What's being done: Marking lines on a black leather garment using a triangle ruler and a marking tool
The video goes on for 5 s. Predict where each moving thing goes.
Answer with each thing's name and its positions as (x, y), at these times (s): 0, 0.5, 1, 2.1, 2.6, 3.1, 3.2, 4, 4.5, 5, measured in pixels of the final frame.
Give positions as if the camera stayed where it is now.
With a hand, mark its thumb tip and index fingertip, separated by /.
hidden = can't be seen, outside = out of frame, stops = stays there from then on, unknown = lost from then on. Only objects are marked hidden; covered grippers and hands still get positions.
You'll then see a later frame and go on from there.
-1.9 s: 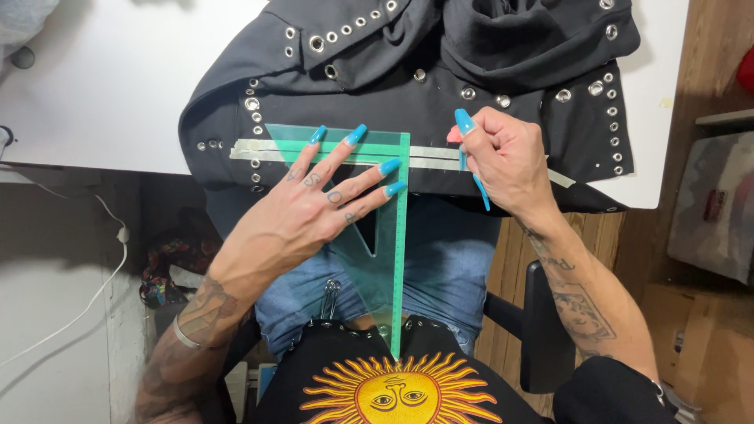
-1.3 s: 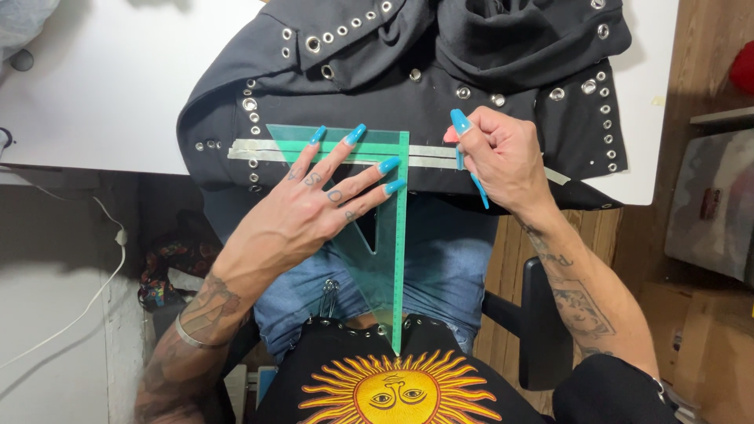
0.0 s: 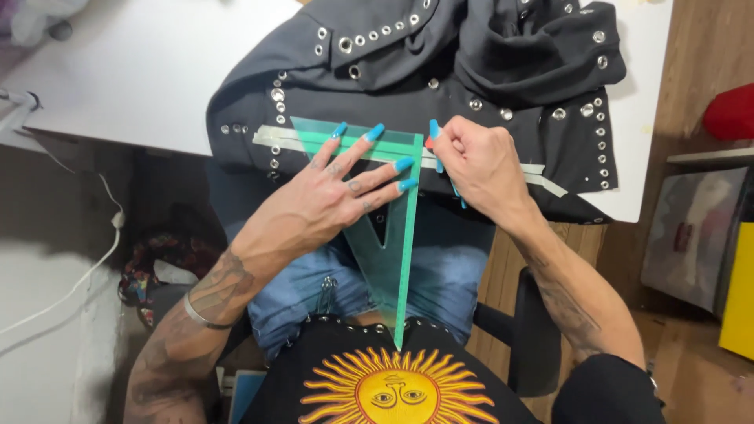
green transparent triangle ruler: (372, 201) (367, 204) (364, 202) (358, 198) (356, 201) (352, 203) (351, 203) (339, 201) stops
red tailor's chalk: (431, 144) (422, 145) (453, 127) (451, 131) (442, 128) (411, 142) (410, 144) (425, 131) stops
left hand: (361, 203)/(400, 187) (359, 206)/(398, 187) (353, 203)/(396, 187) (348, 202)/(388, 185) (345, 204)/(386, 187) (343, 204)/(384, 186) (343, 204)/(383, 185) (324, 201)/(371, 186) stops
right hand: (440, 135)/(450, 159) (429, 138)/(446, 162) (463, 120)/(450, 137) (460, 119)/(450, 142) (450, 123)/(440, 144) (420, 136)/(424, 159) (419, 137)/(426, 161) (434, 120)/(424, 143) stops

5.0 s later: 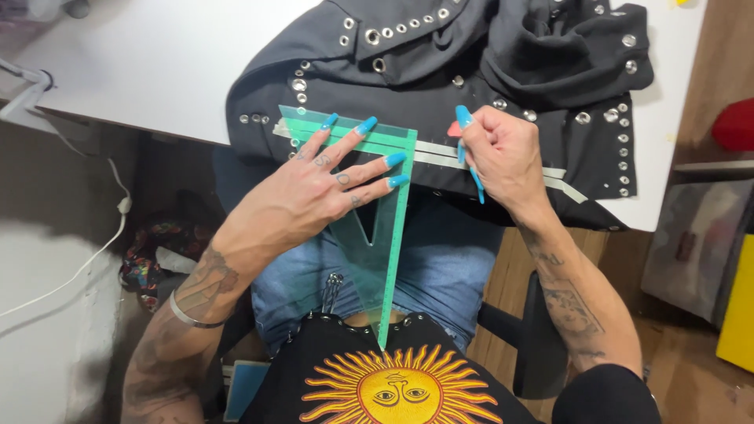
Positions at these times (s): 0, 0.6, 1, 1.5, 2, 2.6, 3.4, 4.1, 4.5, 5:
green transparent triangle ruler: (362, 197) (359, 200) (358, 200) (346, 193) (346, 191) (339, 193) stops
red tailor's chalk: (455, 130) (419, 138) (429, 127) (439, 127) (437, 126) (411, 127) (414, 130) (408, 135) (404, 137) (418, 126)
left hand: (348, 195)/(395, 180) (351, 200)/(393, 183) (348, 201)/(389, 184) (327, 189)/(379, 178) (334, 194)/(378, 179) (329, 194)/(376, 178) (334, 194)/(379, 178) (334, 198)/(377, 180) stops
right hand: (463, 116)/(453, 141) (427, 129)/(435, 154) (436, 119)/(434, 148) (446, 114)/(435, 139) (444, 114)/(434, 138) (420, 119)/(415, 142) (421, 120)/(417, 145) (417, 122)/(410, 145) (411, 125)/(413, 152) (429, 120)/(420, 142)

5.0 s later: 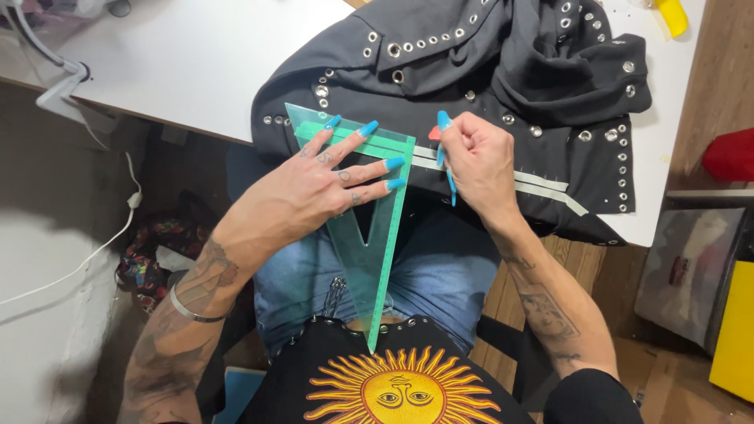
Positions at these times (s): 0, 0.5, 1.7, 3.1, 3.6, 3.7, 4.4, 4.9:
green transparent triangle ruler: (358, 198) (347, 190) (349, 187) (332, 184) (334, 182) (335, 182) (333, 183) (328, 183)
red tailor's chalk: (436, 134) (438, 134) (411, 138) (426, 131) (423, 131) (425, 131) (424, 127) (388, 134)
left hand: (347, 198)/(392, 185) (330, 189)/(381, 180) (348, 197)/(384, 177) (330, 193)/(372, 174) (332, 189)/(372, 172) (333, 189)/(372, 173) (333, 191)/(371, 171) (333, 190)/(365, 168)
right hand: (447, 129)/(437, 149) (447, 127)/(437, 147) (420, 130)/(429, 154) (438, 125)/(426, 146) (435, 124)/(424, 145) (436, 125)/(423, 143) (432, 122)/(423, 143) (397, 122)/(403, 149)

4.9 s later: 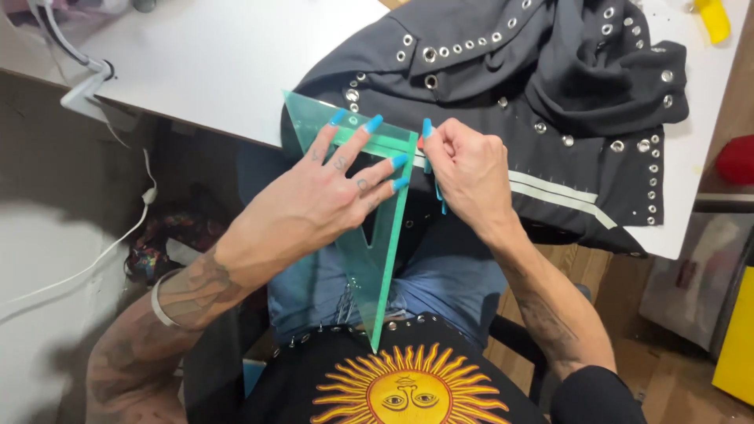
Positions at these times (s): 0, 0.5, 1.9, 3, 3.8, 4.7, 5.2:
green transparent triangle ruler: (360, 193) (350, 189) (348, 186) (334, 184) stops
red tailor's chalk: (422, 143) (441, 133) (414, 133) (424, 130) (421, 132) (417, 134) (401, 126)
left hand: (366, 201)/(399, 179) (348, 196)/(390, 178) (346, 194)/(385, 175) (335, 195)/(369, 177) stops
right hand: (431, 130)/(437, 158) (449, 120)/(439, 144) (425, 123)/(430, 152) (434, 122)/(422, 144) (431, 124)/(427, 152) (427, 126)/(427, 154) (413, 117)/(410, 142)

